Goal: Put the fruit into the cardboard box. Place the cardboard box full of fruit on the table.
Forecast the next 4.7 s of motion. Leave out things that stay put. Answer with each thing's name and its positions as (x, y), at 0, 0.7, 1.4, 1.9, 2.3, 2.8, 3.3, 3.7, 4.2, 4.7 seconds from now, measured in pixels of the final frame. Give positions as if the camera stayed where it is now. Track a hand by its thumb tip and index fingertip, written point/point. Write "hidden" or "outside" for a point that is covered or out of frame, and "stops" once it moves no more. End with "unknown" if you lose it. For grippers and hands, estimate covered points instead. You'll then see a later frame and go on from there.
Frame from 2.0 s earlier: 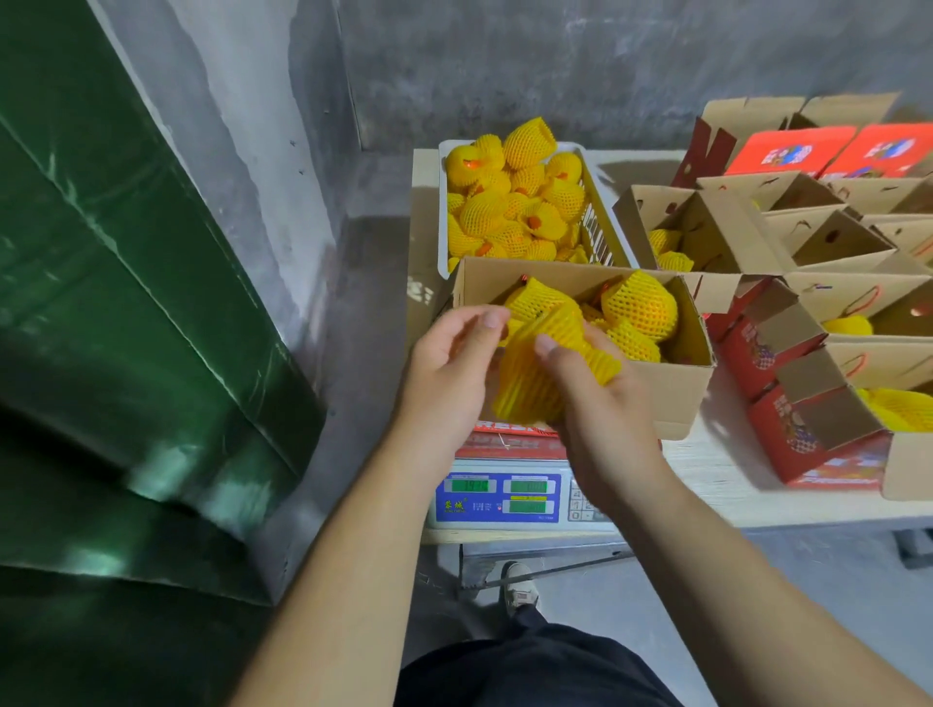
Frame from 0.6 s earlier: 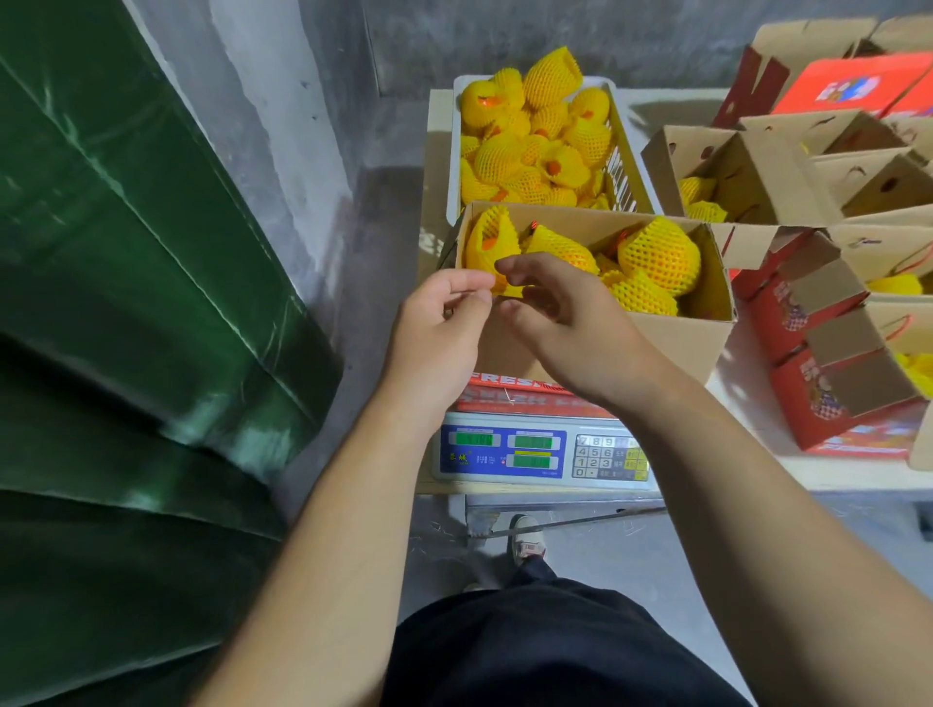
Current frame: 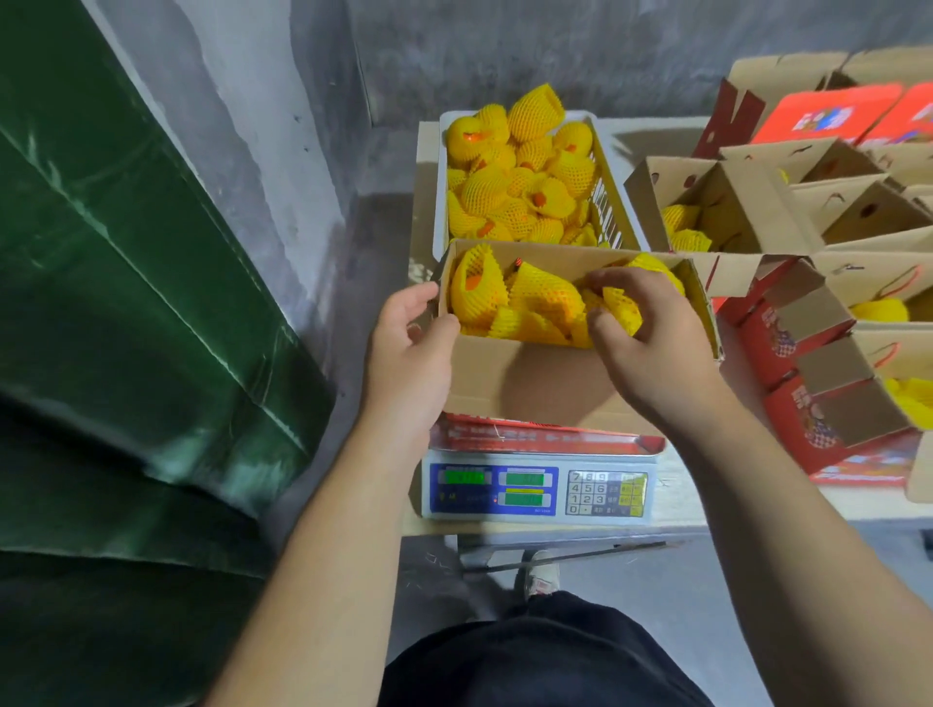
open cardboard fruit box: (569, 338) (564, 336) (559, 372) (563, 351) (558, 355) (562, 337) stops
fruit in yellow foam net: hidden hidden hidden hidden hidden hidden hidden (549, 221) (565, 159) (658, 235)
left hand: (445, 312)/(433, 275) (472, 314)/(489, 304) (472, 354)/(455, 317) (481, 315)/(492, 267) (471, 290)/(504, 259) (515, 256)/(532, 230) (537, 212)/(543, 204) (534, 206)/(534, 201) (574, 152)/(551, 124) (566, 245)/(586, 211)
right hand: (596, 312)/(588, 280) (692, 321)/(673, 307) (700, 365)/(688, 355) (690, 336)/(674, 336) (672, 301)/(652, 240) (670, 295)/(661, 276) (572, 200)/(571, 158) (553, 202)/(543, 181) (580, 129)/(572, 132) (645, 262)/(676, 157)

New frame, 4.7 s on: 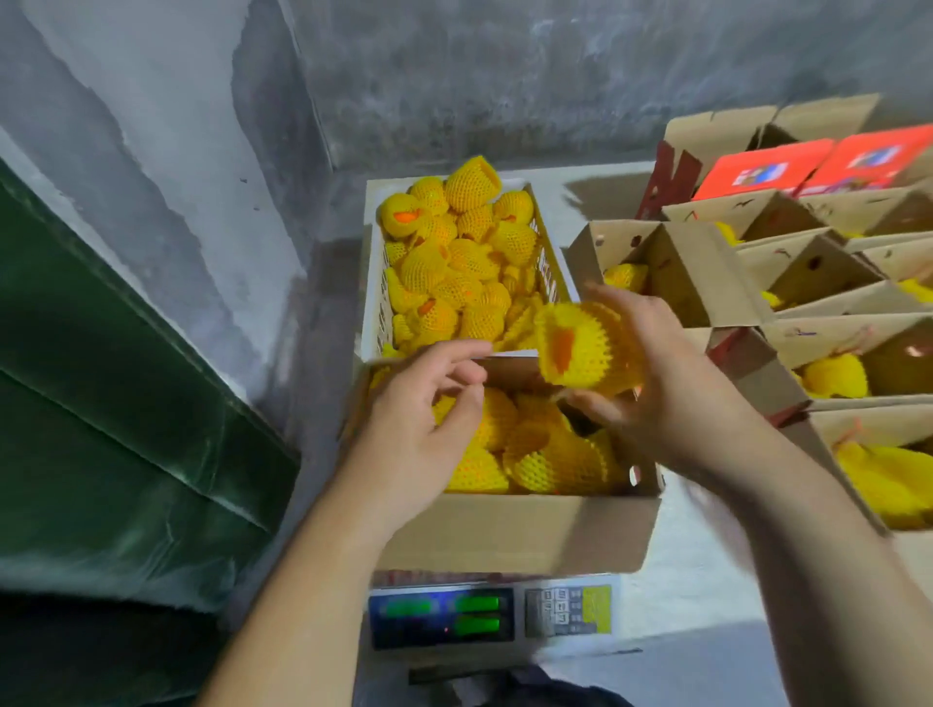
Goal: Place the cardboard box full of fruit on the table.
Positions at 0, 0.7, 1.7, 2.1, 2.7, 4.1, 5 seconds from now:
open cardboard fruit box: (510, 466) (510, 466) (504, 440) (489, 460) (765, 435) outside outside
fruit in yellow foam net: (588, 347) (573, 421) stops
left hand: (474, 389)/(493, 351) (362, 552)/(385, 527) (359, 480)/(335, 446) (385, 459)/(393, 482) (737, 434)/(702, 359) outside outside
right hand: (565, 403)/(588, 284) (444, 640)/(442, 523) (626, 476)/(619, 467) (624, 486)/(621, 494) outside outside outside

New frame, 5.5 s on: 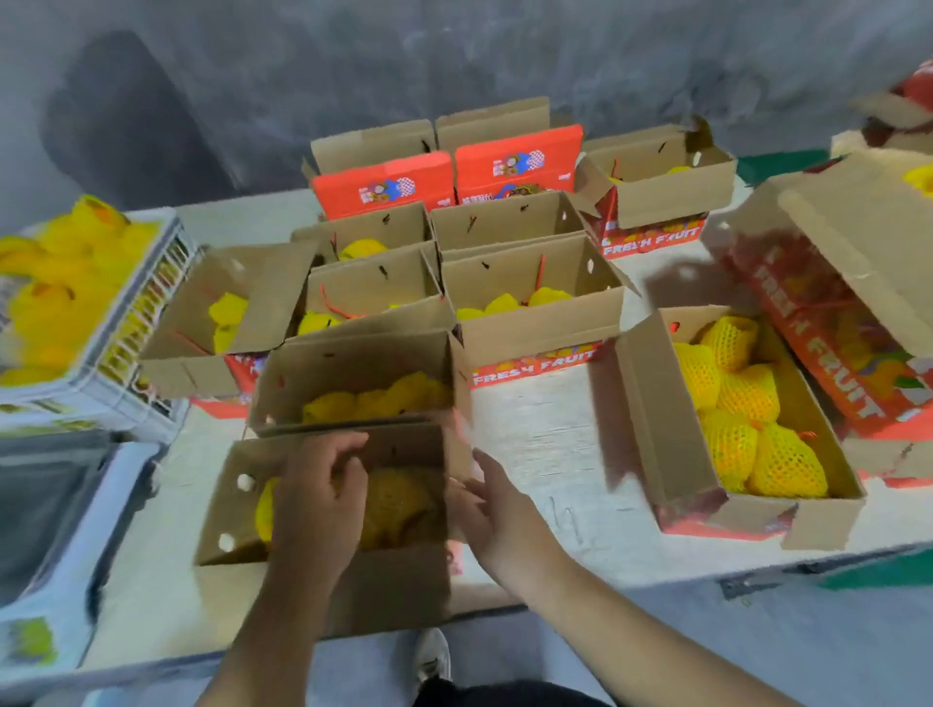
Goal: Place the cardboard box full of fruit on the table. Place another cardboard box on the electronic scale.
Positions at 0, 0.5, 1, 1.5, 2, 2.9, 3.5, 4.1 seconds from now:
open cardboard fruit box: (335, 525) (352, 531) (347, 579) (229, 566) outside outside stops
left hand: (358, 456)/(366, 435) (245, 475)/(255, 468) (216, 584)/(222, 587) (32, 599)/(54, 574) outside outside outside outside
right hand: (442, 485)/(456, 446) (428, 452)/(430, 441) (429, 514)/(430, 486) (336, 515)/(286, 487) outside outside outside outside

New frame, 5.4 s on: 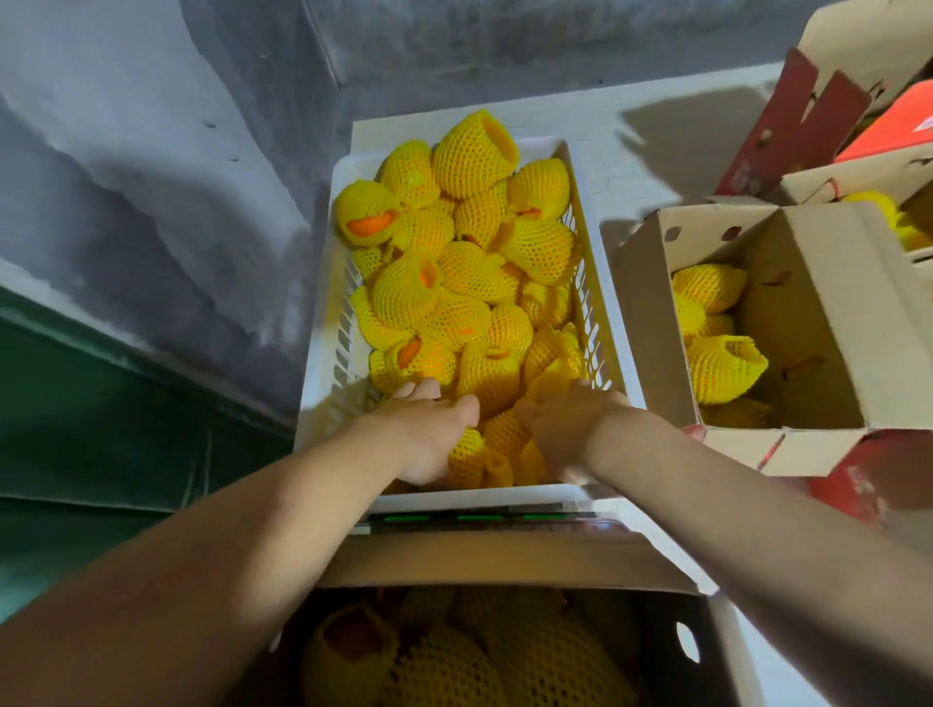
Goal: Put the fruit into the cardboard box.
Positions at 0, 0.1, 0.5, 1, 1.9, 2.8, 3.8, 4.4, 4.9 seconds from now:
fruit in yellow foam net: (554, 415) (554, 416) (518, 431) (529, 382) (467, 648) stops
fruit in yellow foam net: (455, 458) (454, 456) (445, 445) (408, 357) (268, 684) outside (616, 657) stops
left hand: (435, 458)/(470, 418) (443, 458)/(469, 415) (435, 467)/(451, 424) (409, 372)/(403, 358) unknown
right hand: (564, 465)/(523, 413) (568, 462)/(540, 414) (528, 462)/(518, 389) (536, 357)/(520, 376) outside unknown

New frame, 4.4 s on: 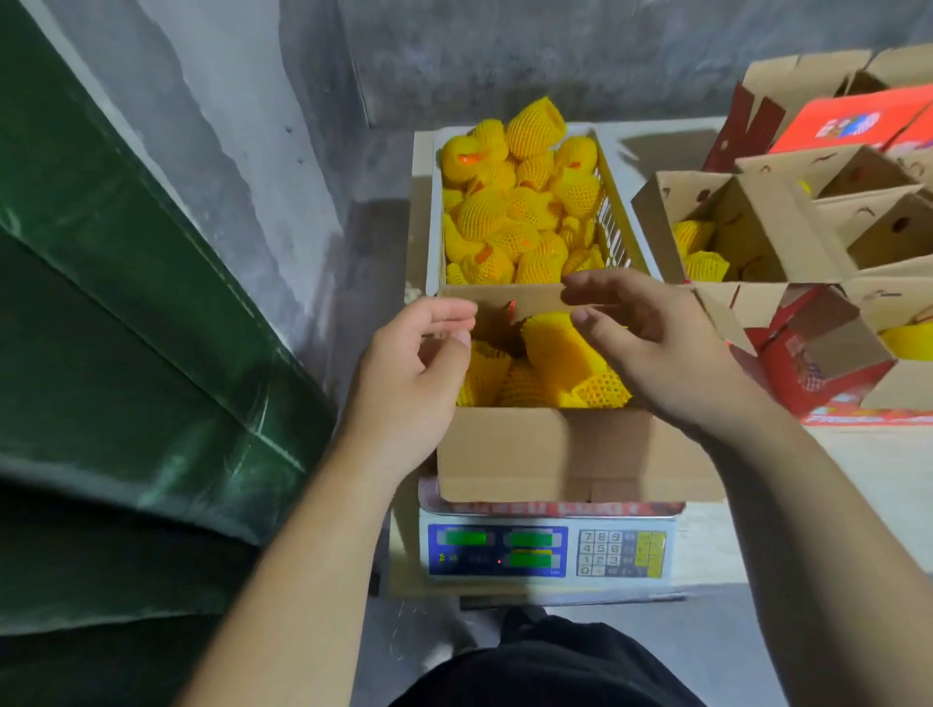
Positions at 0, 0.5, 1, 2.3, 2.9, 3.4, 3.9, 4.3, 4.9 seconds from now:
fruit in yellow foam net: hidden (495, 309) (482, 316) (484, 220) (469, 271) (462, 246) (459, 262) (491, 320) (509, 372)
fruit in yellow foam net: hidden hidden (562, 313) (570, 213) (565, 292) (609, 213) (614, 211) (577, 287) (636, 341)
empty yellow foam net: hidden hidden hidden (517, 231) (528, 232) (565, 181) (573, 222) (579, 250) (579, 250)
left hand: (464, 332)/(481, 304) (506, 296)/(507, 283) (466, 304)/(486, 280) (526, 209)/(515, 201) (509, 256)/(491, 243) (495, 201)/(458, 195) (501, 218)/(457, 189) (510, 265)/(486, 262) (518, 345)/(513, 311)
right hand: (575, 309)/(562, 283) (582, 297)/(576, 281) (594, 316)/(561, 281) (558, 234)/(553, 182) (558, 249)/(557, 223) (600, 156)/(614, 172) (609, 150)/(612, 166) (610, 225)/(566, 258) (706, 315)/(636, 320)

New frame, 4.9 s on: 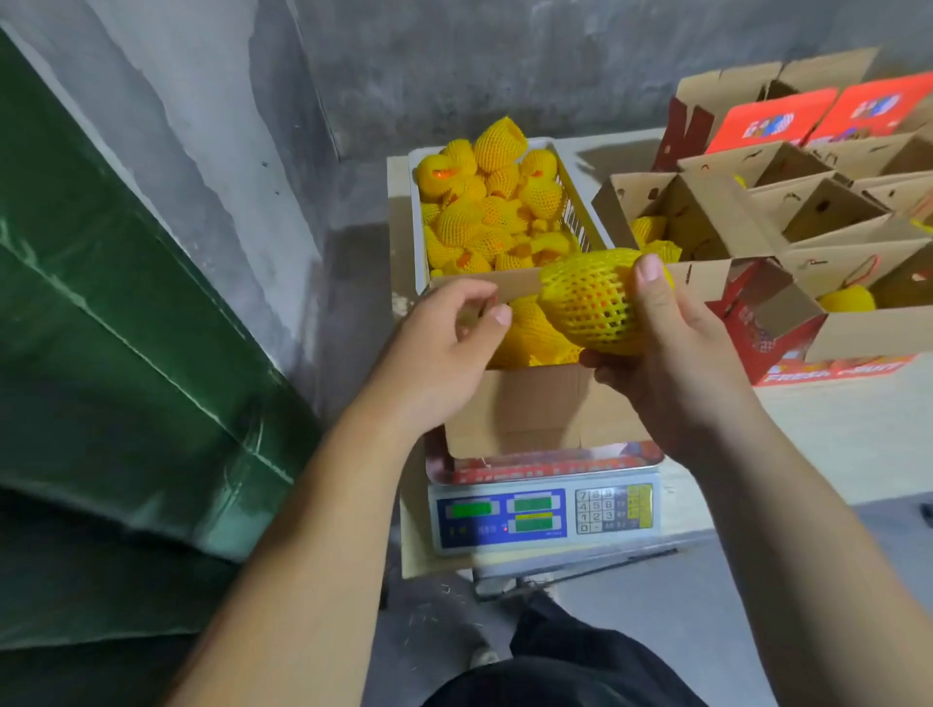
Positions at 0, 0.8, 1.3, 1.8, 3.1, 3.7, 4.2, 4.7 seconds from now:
fruit in yellow foam net: (602, 300) (521, 351) (610, 315) (585, 348) stops
bare orange: hidden hidden hidden hidden (509, 314) (521, 303) (533, 213) (521, 204)
empty yellow foam net: (549, 246) (549, 246) (549, 246) (549, 246) (548, 251) (552, 258) (556, 248) (542, 220)
left hand: (506, 302)/(499, 281) (520, 398)/(484, 323) (464, 356)/(466, 326) (470, 365)/(480, 341) (502, 276)/(506, 281) (492, 325)/(487, 340) (542, 242)/(539, 224) (545, 233)/(527, 191)
right hand: (647, 256)/(598, 274) (551, 348)/(532, 310) (590, 316)/(606, 262) (586, 346)/(575, 315) (561, 260)/(558, 261) (561, 260)/(547, 252) (560, 230)/(541, 232) (544, 215)/(534, 211)

